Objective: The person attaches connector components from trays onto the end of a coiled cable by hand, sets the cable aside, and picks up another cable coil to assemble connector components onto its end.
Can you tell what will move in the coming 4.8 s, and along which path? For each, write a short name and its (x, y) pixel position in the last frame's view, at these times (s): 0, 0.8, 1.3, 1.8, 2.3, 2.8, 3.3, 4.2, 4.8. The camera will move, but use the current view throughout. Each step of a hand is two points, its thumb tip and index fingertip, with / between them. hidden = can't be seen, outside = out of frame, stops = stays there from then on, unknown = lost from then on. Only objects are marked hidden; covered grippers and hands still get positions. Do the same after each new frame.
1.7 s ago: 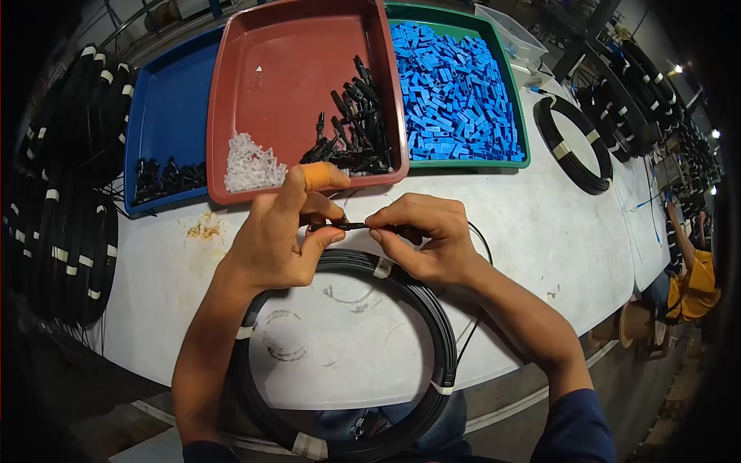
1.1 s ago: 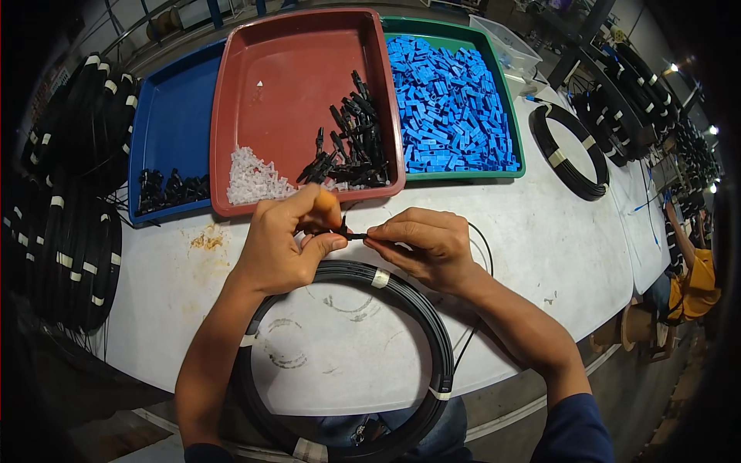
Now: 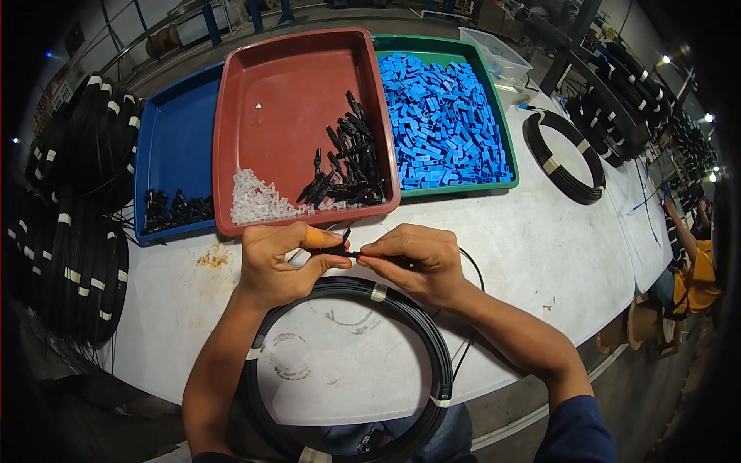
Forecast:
black cable coil with tape bands: (364, 288) (364, 288) (364, 287) (365, 288) (365, 287) (364, 290) (364, 287) (369, 291) (380, 298)
black connector body: (337, 251) (343, 260) (341, 262) (327, 270) (334, 263) (336, 271) (341, 261) (342, 258) (352, 254)
black connector screw boot: hidden hidden hidden (377, 256) (371, 256) (366, 270) (367, 260) (373, 259) (379, 250)
left hand: (346, 259)/(334, 241) (350, 267)/(347, 254) (349, 269)/(348, 256) (344, 273)/(342, 259) (345, 267)/(344, 253) (352, 280)/(351, 262) (353, 268)/(353, 253) (357, 266)/(360, 250) (365, 255)/(369, 239)
right hand: (367, 264)/(364, 252) (368, 267)/(371, 259) (368, 268)/(370, 263) (371, 271)/(364, 252) (373, 266)/(375, 252) (376, 274)/(375, 270) (388, 270)/(377, 261) (382, 283)/(385, 264) (391, 254)/(387, 246)

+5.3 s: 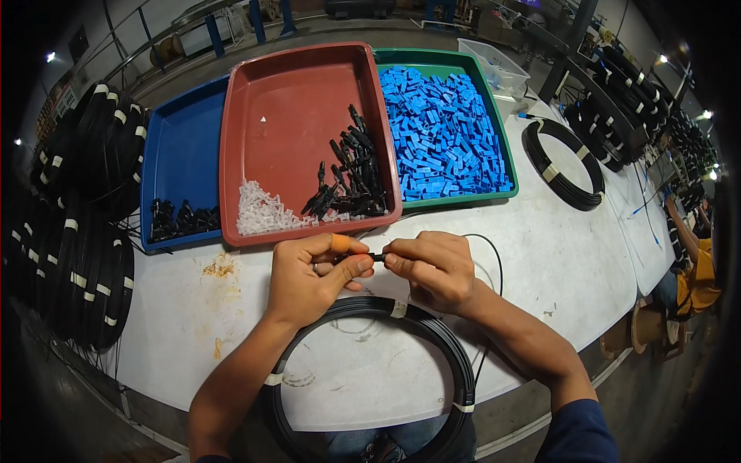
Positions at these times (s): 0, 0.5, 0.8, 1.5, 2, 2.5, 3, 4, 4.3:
black connector body: (358, 257) (373, 276) (365, 257) (377, 274) (375, 271) (375, 271) (365, 262) (394, 261) (395, 272)
black connector screw boot: (381, 257) (383, 274) (378, 259) (385, 273) (382, 271) (382, 271) (395, 266) (415, 259) (412, 268)
left hand: (364, 256)/(366, 247) (357, 277)/(365, 275) (360, 259)/(362, 256) (371, 281)/(370, 271) (371, 277)/(372, 266) (366, 282)/(371, 274) (364, 269)/(358, 243) (271, 228)/(276, 203) (262, 219)/(259, 204)
right hand: (394, 269)/(394, 259) (380, 271)/(389, 267) (398, 264)/(388, 256) (395, 277)/(396, 271) (401, 277)/(395, 274) (394, 275)/(393, 271) (410, 273)/(374, 256) (418, 272)/(388, 248) (429, 273)/(403, 239)

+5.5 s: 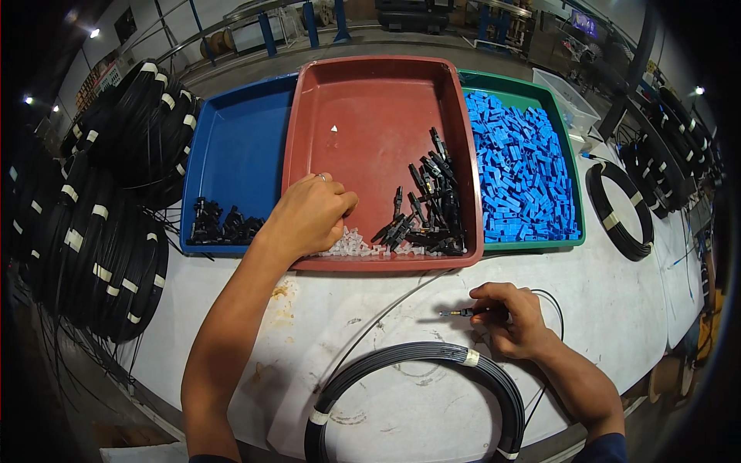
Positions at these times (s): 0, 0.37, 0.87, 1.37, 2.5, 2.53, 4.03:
black cable coil with tape bands: (456, 353) (451, 349) (448, 351) (452, 352) (451, 351) (451, 351) (440, 350)
black connector body: (462, 313) (455, 308) (460, 309) (458, 309) (459, 305) (459, 305) (431, 317)
black connector screw boot: (479, 311) (471, 309) (481, 310) (476, 311) (476, 304) (476, 305) (444, 316)
small clear plastic cap: hidden (355, 202) (425, 292) (439, 307) (443, 305) (444, 306) (414, 318)
left hand: (335, 217)/(341, 212) (354, 209)/(357, 201) (414, 290)/(420, 278) (424, 314)/(430, 301) (428, 316)/(435, 300) (430, 318)/(437, 300) (408, 333)/(406, 293)
right hand: (480, 317)/(474, 293) (477, 318)/(468, 303) (476, 317)/(475, 305) (478, 317)/(479, 307) (483, 306)/(478, 298) (483, 306)/(478, 298) (444, 323)/(440, 309)

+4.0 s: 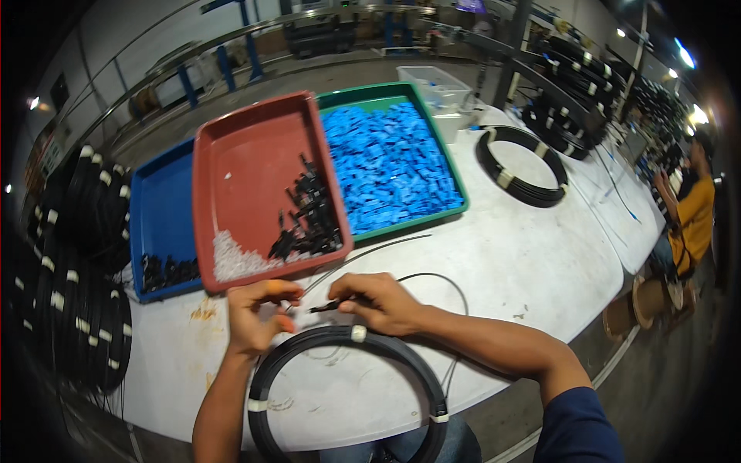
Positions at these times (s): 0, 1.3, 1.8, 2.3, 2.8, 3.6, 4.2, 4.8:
black connector body: (326, 307) (319, 326) (329, 298) (330, 297) (325, 306) (323, 307) (343, 284) (344, 287)
black connector screw boot: (338, 303) hidden hidden hidden hidden hidden (359, 284) (361, 283)
small clear plastic cap: (313, 310) (308, 329) (317, 299) (321, 299) (319, 302) (314, 308) (331, 285) (330, 291)
blue connector housing: hidden hidden (293, 282) (309, 302) (314, 309) (307, 310) (301, 304) (293, 301)
left hand: (303, 321)/(297, 290) (390, 201)/(395, 196) (289, 275)/(289, 274) (322, 308)/(318, 298) (320, 315)/(318, 305) (318, 315)/(317, 304) (305, 311)/(281, 289) (301, 308)/(285, 295)
right hand: (340, 309)/(332, 298) (335, 326)/(327, 321) (358, 304)/(335, 296) (363, 300)/(336, 297) (371, 313)/(329, 305) (368, 317)/(329, 303) (372, 294)/(343, 283) (365, 290)/(355, 275)

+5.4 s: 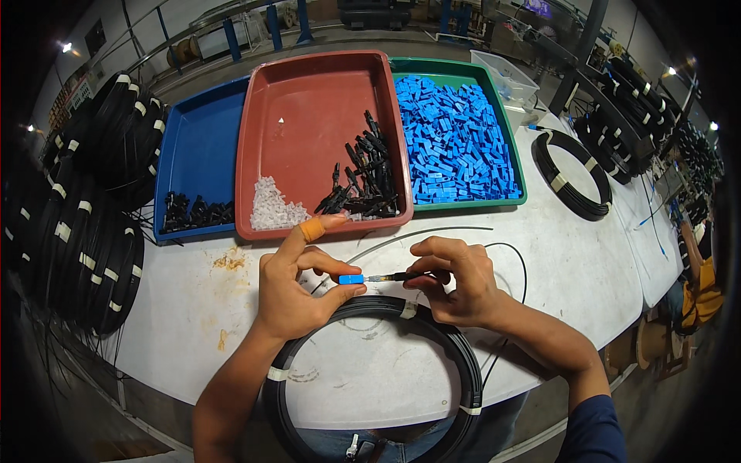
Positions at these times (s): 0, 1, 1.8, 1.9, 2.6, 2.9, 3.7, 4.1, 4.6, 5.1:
black connector body: (388, 277) (381, 270) (384, 292) (384, 292) (383, 290) (385, 301) (375, 286) stops
black connector screw boot: (410, 275) (392, 267) (395, 288) (395, 288) (390, 289) (393, 301) (382, 286) hidden hidden hidden
blue connector housing: (351, 279) (365, 272) (366, 295) (367, 295) hidden hidden hidden hidden hidden hidden
left hand: (359, 288)/(336, 217) (368, 287)/(357, 243) (371, 303)/(369, 269) (373, 303)/(371, 269) (375, 302)/(372, 291) (378, 309)/(373, 301) (371, 300)/(372, 289) stops
right hand: (412, 280)/(413, 248) (410, 275)/(405, 267) (415, 300)/(412, 290) (415, 301)/(413, 292) (403, 296)/(402, 290) (402, 304)/(404, 298) (401, 291)/(394, 282) (398, 294)/(389, 285) (396, 293)/(390, 285) (395, 294)/(396, 290)

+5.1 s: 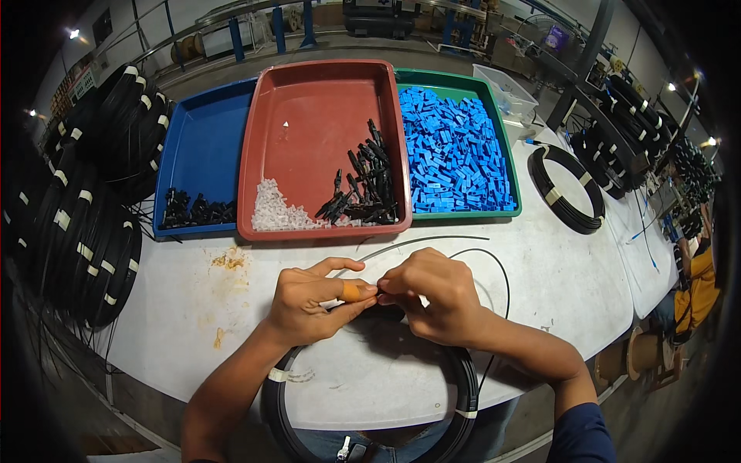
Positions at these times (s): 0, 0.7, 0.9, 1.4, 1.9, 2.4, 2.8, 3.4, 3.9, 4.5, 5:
left hand: (371, 301)/(372, 294) (375, 304)/(378, 298) (372, 308)/(380, 304) (373, 305)/(377, 303) (369, 308)/(374, 309) (373, 308)/(374, 308) (369, 307)/(373, 308) (371, 300)/(371, 297) (371, 295)/(370, 291) (371, 296)/(373, 294) (368, 289)/(366, 289)

